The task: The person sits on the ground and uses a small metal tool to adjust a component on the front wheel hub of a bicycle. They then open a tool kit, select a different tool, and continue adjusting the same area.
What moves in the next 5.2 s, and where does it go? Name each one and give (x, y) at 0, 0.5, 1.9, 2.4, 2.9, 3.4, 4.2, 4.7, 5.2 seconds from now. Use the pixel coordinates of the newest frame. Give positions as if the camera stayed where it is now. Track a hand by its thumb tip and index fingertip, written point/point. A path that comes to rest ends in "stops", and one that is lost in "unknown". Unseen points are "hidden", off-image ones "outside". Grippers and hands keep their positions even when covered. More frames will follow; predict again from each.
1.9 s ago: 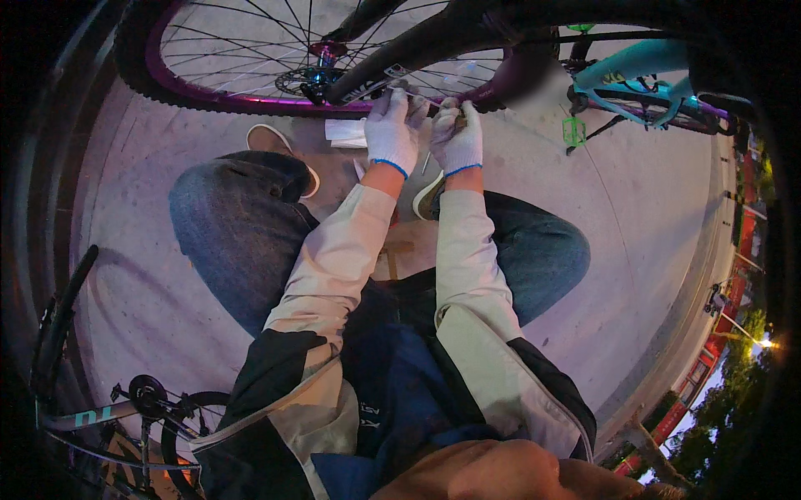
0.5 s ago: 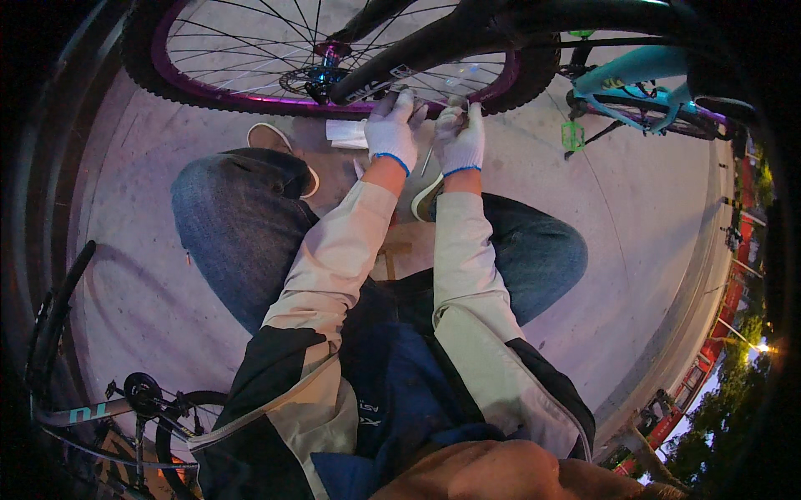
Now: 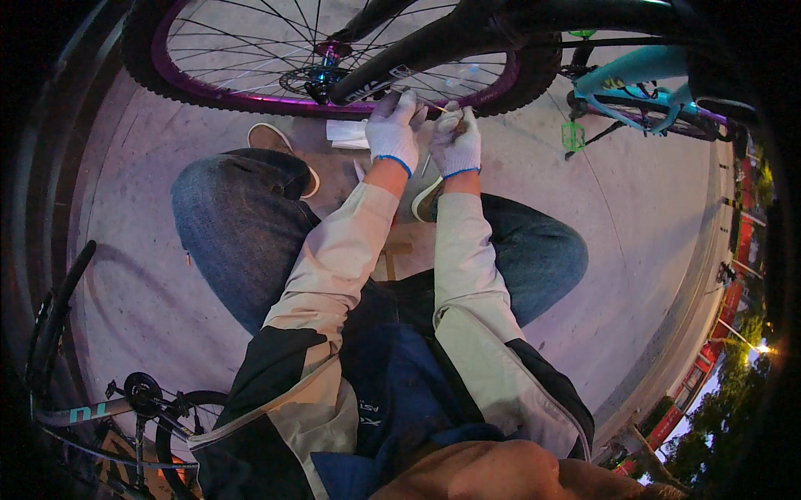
right hand: (466, 106)/(457, 105) (466, 106)/(448, 110) (454, 112)/(454, 108) (457, 105)/(448, 111) (453, 116)/(455, 110) (458, 106)/(454, 105) (449, 108)/(441, 108) (462, 110)/(444, 110) (450, 109)/(441, 104)

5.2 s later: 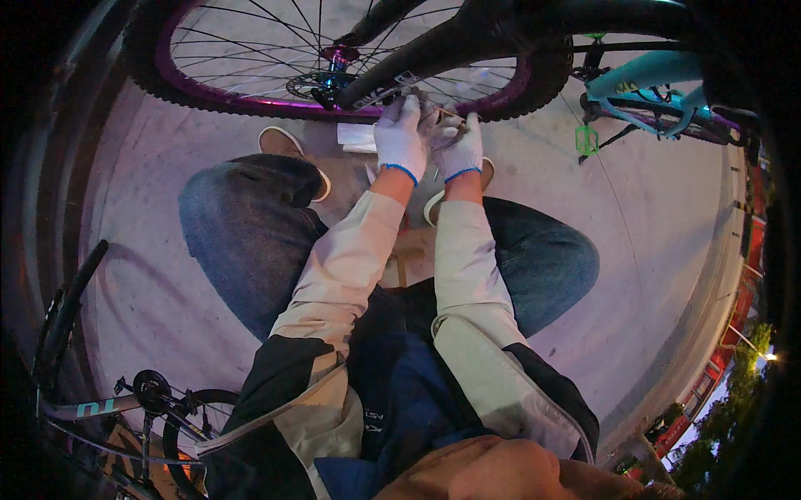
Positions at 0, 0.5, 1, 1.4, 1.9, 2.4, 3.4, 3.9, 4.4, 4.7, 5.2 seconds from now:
silver L-shaped hex key: (447, 111) (443, 110) (442, 112) (443, 113) (442, 115) (443, 113) (442, 107) (443, 107) (461, 118) stops
right hand: (462, 112)/(453, 107) (473, 115)/(456, 116) (462, 113)/(453, 110) (473, 110)/(457, 113) (465, 112)/(460, 110) (473, 112)/(459, 112) (472, 117)/(461, 108) (467, 107)/(454, 107) (452, 107)/(437, 104) (445, 103)/(432, 103) (449, 105)/(439, 99)

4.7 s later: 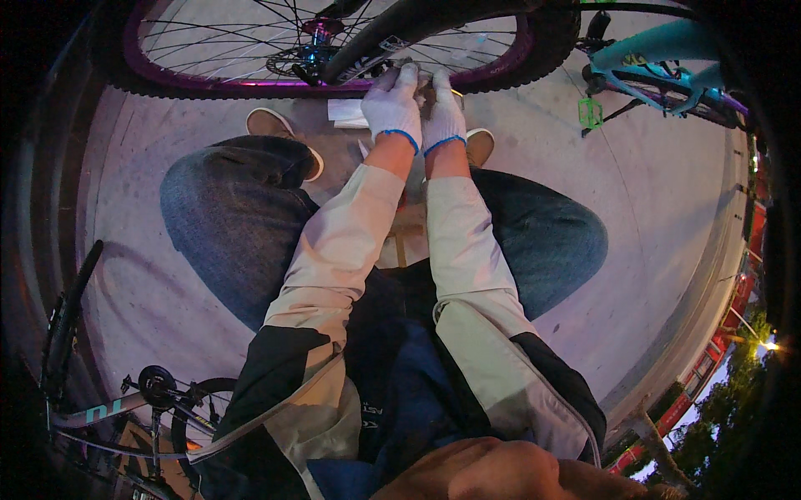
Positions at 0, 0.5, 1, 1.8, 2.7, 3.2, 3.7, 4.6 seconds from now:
silver L-shaped hex key: (456, 92) (456, 89) (443, 79) (420, 63) (404, 62) (400, 59) (486, 51) (528, 195)
small black brake mount bracket: hidden hidden hidden (371, 82) (364, 86) (364, 88) (381, 103) (474, 204)
left hand: (412, 66)/(413, 67) (406, 66)/(408, 67) (401, 73)/(405, 70) (339, 78)/(356, 64) (342, 74)/(357, 62) (347, 73)/(357, 61) (392, 103)/(393, 83) (321, 186)/(477, 111)
right hand: (440, 73)/(426, 74) (444, 75)/(433, 69) (431, 75)/(421, 76) (388, 73)/(390, 66) (375, 75)/(391, 60) (377, 71)/(393, 60) (462, 74)/(465, 69) (476, 213)/(497, 189)

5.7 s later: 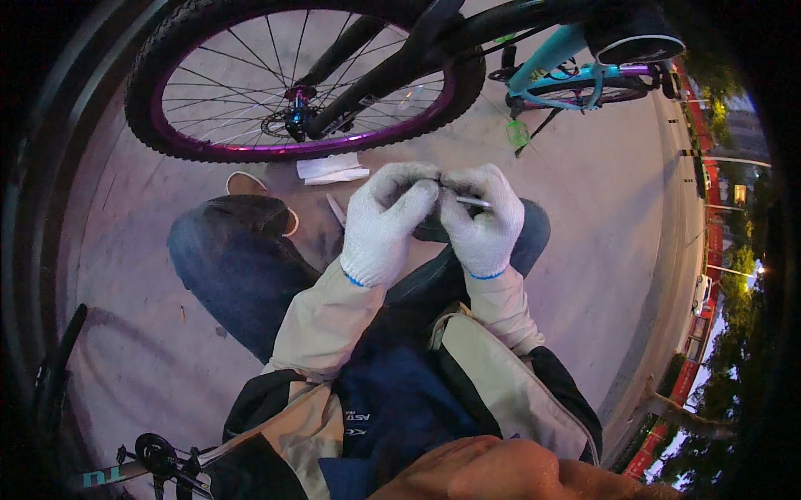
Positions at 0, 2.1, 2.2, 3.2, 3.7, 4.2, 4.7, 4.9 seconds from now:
silver L-shaped hex key: (472, 201) (374, 150) (377, 150) (408, 144) (417, 151) (413, 149) (377, 137) (367, 123)
small black brake mount bracket: (439, 185) (357, 164) (358, 164) (376, 160) (380, 163) (380, 164) (341, 159) hidden
left hand: (424, 188)/(428, 173) (350, 167)/(347, 161) (350, 167)/(347, 160) (372, 168)/(360, 150) (377, 174)/(366, 154) (378, 173)/(367, 155) (336, 157)/(325, 148) (324, 154)/(319, 143)
right hand: (444, 197)/(450, 179) (367, 163)/(362, 162) (367, 163)/(362, 161) (387, 161)/(384, 151) (390, 168)/(389, 157) (390, 161)/(388, 157) (380, 129)/(370, 133) (347, 131)/(354, 121)

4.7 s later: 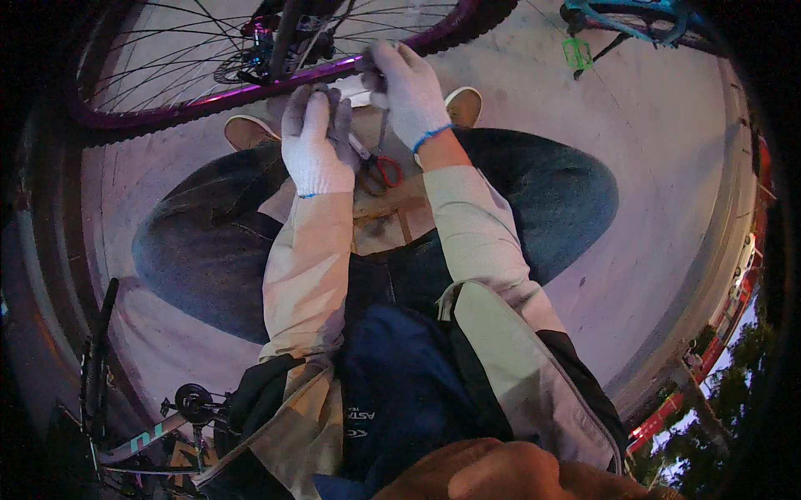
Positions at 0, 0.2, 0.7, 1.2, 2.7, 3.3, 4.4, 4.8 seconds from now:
silver L-shaped hex key: (376, 60) (359, 43) (358, 36) (337, 67) (338, 62) (344, 63) (384, 106) (385, 74)
small black brake mount bracket: (328, 95) hidden hidden hidden (280, 80) (282, 83) (309, 104) (316, 75)
left hand: (319, 96)/(307, 84) (308, 91)/(302, 77) (298, 82)/(300, 72) (268, 79)/(256, 67) (266, 75)/(262, 58) (267, 73)/(263, 57) (296, 92)/(301, 89) (304, 75)/(300, 67)
right hand: (377, 49)/(367, 56) (331, 59)/(341, 43) (332, 52)/(340, 31) (307, 79)/(320, 60) (289, 88)/(314, 51) (293, 88)/(321, 51) (366, 105)/(378, 109) (372, 77)/(383, 79)

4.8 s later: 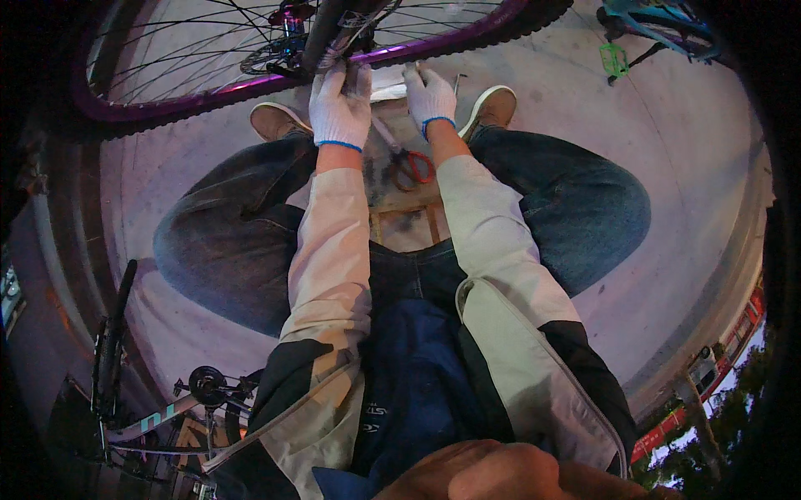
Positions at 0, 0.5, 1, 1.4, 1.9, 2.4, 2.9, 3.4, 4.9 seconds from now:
silver L-shaped hex key: (419, 69) (426, 52) (419, 51) (403, 51) (389, 59) (392, 60) (395, 51) stops
right hand: (406, 71)/(417, 73) (436, 46)/(430, 44) (429, 47)/(426, 42) (419, 55)/(417, 46) (427, 56)/(419, 46) (437, 45)/(428, 63) (441, 56)/(433, 48) (442, 39)/(424, 41) (438, 42)/(432, 39)

